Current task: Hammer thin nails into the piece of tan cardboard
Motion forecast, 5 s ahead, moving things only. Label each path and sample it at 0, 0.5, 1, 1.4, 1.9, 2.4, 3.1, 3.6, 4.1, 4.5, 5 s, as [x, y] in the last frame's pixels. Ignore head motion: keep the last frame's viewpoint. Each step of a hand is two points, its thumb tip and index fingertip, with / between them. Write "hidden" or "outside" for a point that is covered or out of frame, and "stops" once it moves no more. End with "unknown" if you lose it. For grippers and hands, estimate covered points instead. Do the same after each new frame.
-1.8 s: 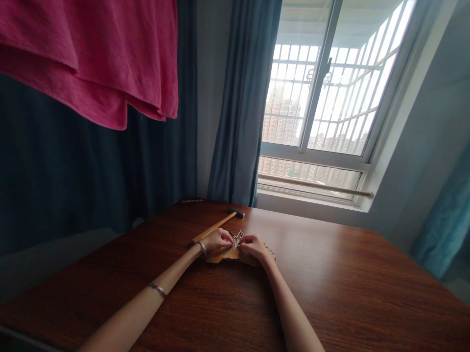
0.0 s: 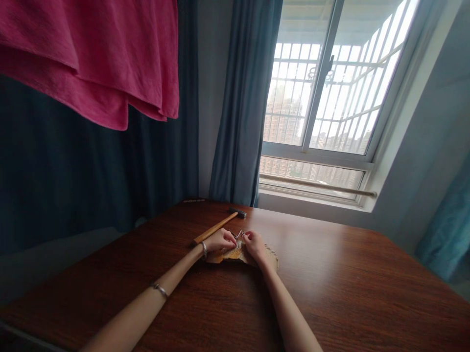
tan cardboard piece: [236, 254] [236, 254] [236, 254] [236, 254] [236, 254] [235, 254] [238, 260] [237, 260] [240, 261] [242, 264] [269, 288]
left hand: [235, 246]/[237, 246] [236, 244]/[237, 246] [233, 233]/[234, 236] [234, 232]/[231, 236] [233, 235]/[231, 239] [233, 232]/[231, 235] [242, 242]/[240, 245] [243, 246]/[243, 249] [244, 248]/[244, 249] [246, 252]/[247, 254] [260, 266]/[251, 268]
right hand: [245, 235]/[244, 236] [240, 246]/[239, 245] [240, 247]/[239, 246] [244, 239]/[242, 241] [243, 237]/[243, 239] [243, 247]/[248, 241] [243, 256]/[247, 246] [243, 256]/[246, 243] [248, 253]/[248, 244] [248, 256]/[250, 252] [278, 277]/[276, 270]

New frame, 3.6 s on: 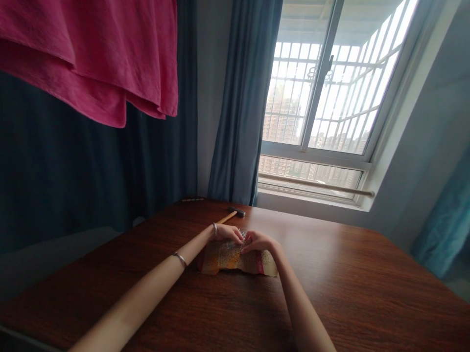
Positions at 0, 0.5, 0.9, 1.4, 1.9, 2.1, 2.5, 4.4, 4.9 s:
tan cardboard piece: [237, 259] [241, 260] [243, 263] [276, 287] [293, 261] [291, 260] [296, 262] [305, 286] [305, 286]
left hand: [243, 245]/[243, 249] [244, 247]/[243, 249] [246, 251]/[246, 253] [260, 265]/[251, 266] [276, 246]/[271, 245] [273, 247]/[269, 243] [279, 257]/[277, 243] [240, 231]/[239, 232] [242, 233]/[240, 231]
right hand: [243, 255]/[245, 242] [247, 252]/[248, 243] [248, 255]/[249, 251] [277, 276]/[275, 269] [293, 255]/[293, 249] [292, 255]/[293, 246] [291, 252]/[295, 246] [288, 259]/[296, 247] [288, 259]/[296, 248]

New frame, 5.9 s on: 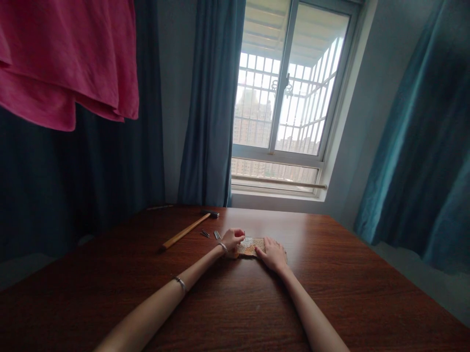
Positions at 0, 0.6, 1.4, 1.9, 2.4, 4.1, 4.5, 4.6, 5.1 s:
wooden-handled hammer: [191, 228] [191, 228] [191, 228] [191, 228] [189, 227] [204, 219] [253, 251] [259, 259] [251, 259]
right hand: [257, 246]/[263, 238] [258, 247]/[264, 238] [258, 247]/[263, 238] [236, 233]/[232, 225] [164, 246]/[163, 235] [197, 224]/[197, 221] [251, 252]/[249, 261] [256, 262]/[255, 275] [245, 259]/[245, 261]

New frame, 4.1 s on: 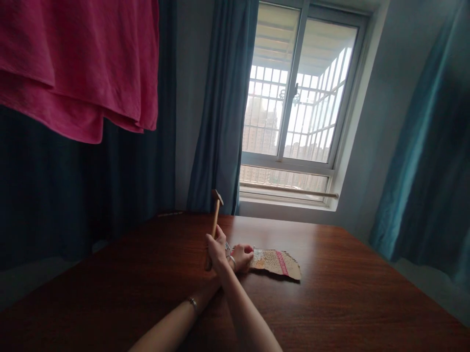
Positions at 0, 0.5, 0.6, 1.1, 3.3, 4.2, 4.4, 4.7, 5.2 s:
wooden-handled hammer: [214, 228] [266, 267] [273, 276] [264, 275] [268, 278] [269, 276] [268, 277] [268, 277] [298, 272]
right hand: [209, 235]/[209, 231] [266, 269]/[264, 278] [272, 280]/[270, 295] [260, 276]/[259, 278] [264, 274]/[264, 278] [264, 272]/[262, 274] [264, 273]/[263, 276] [263, 274]/[263, 277] [293, 275]/[290, 262]

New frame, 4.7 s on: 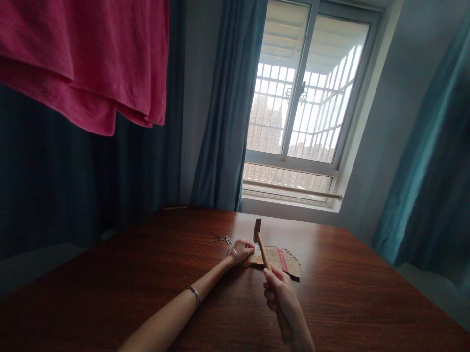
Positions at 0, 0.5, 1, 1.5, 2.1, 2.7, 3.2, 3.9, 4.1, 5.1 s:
wooden-handled hammer: [268, 271] [298, 267] [316, 277] [315, 278] [315, 280] [318, 284] stops
left hand: [254, 249]/[255, 250] [252, 250]/[255, 248] [248, 244]/[253, 242] [246, 243]/[252, 243] [246, 243]/[252, 243] [226, 231]/[227, 231] [215, 242]/[215, 242] [219, 243]/[218, 243] [217, 243]/[217, 243] [267, 242]/[261, 241]
right hand: [264, 267]/[263, 270] [293, 270]/[291, 258] [315, 281]/[311, 273] [316, 283]/[315, 273] [316, 283]/[316, 278] [282, 252]/[279, 243] [279, 253]/[274, 247] [276, 257]/[272, 255] [275, 257]/[272, 256] [272, 246]/[268, 243]

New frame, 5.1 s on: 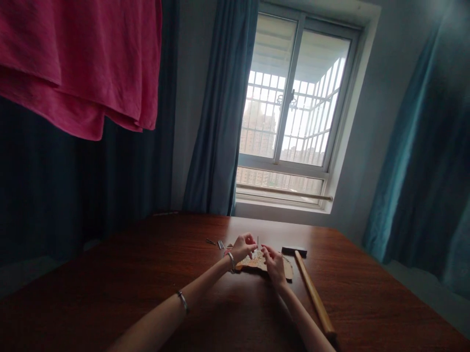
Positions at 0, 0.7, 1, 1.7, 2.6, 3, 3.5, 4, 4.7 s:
wooden-handled hammer: [311, 287] [311, 287] [311, 287] [311, 287] [311, 287] [311, 287] [311, 287] [311, 287] [312, 278]
thin metal nail: [258, 242] [258, 247] [258, 250] [258, 245] [249, 250] stops
left hand: [260, 245]/[254, 245] [259, 251]/[256, 250] [258, 254]/[257, 253] [242, 250]/[248, 243] [240, 254]/[247, 246] [250, 251]/[250, 247] stops
right hand: [265, 249]/[261, 246] [260, 252]/[257, 249] [260, 252]/[257, 252] [258, 246]/[256, 247] [251, 250]/[248, 250] [251, 252]/[249, 251] [253, 253]/[250, 255] [286, 252]/[286, 247] [304, 263]/[303, 263]

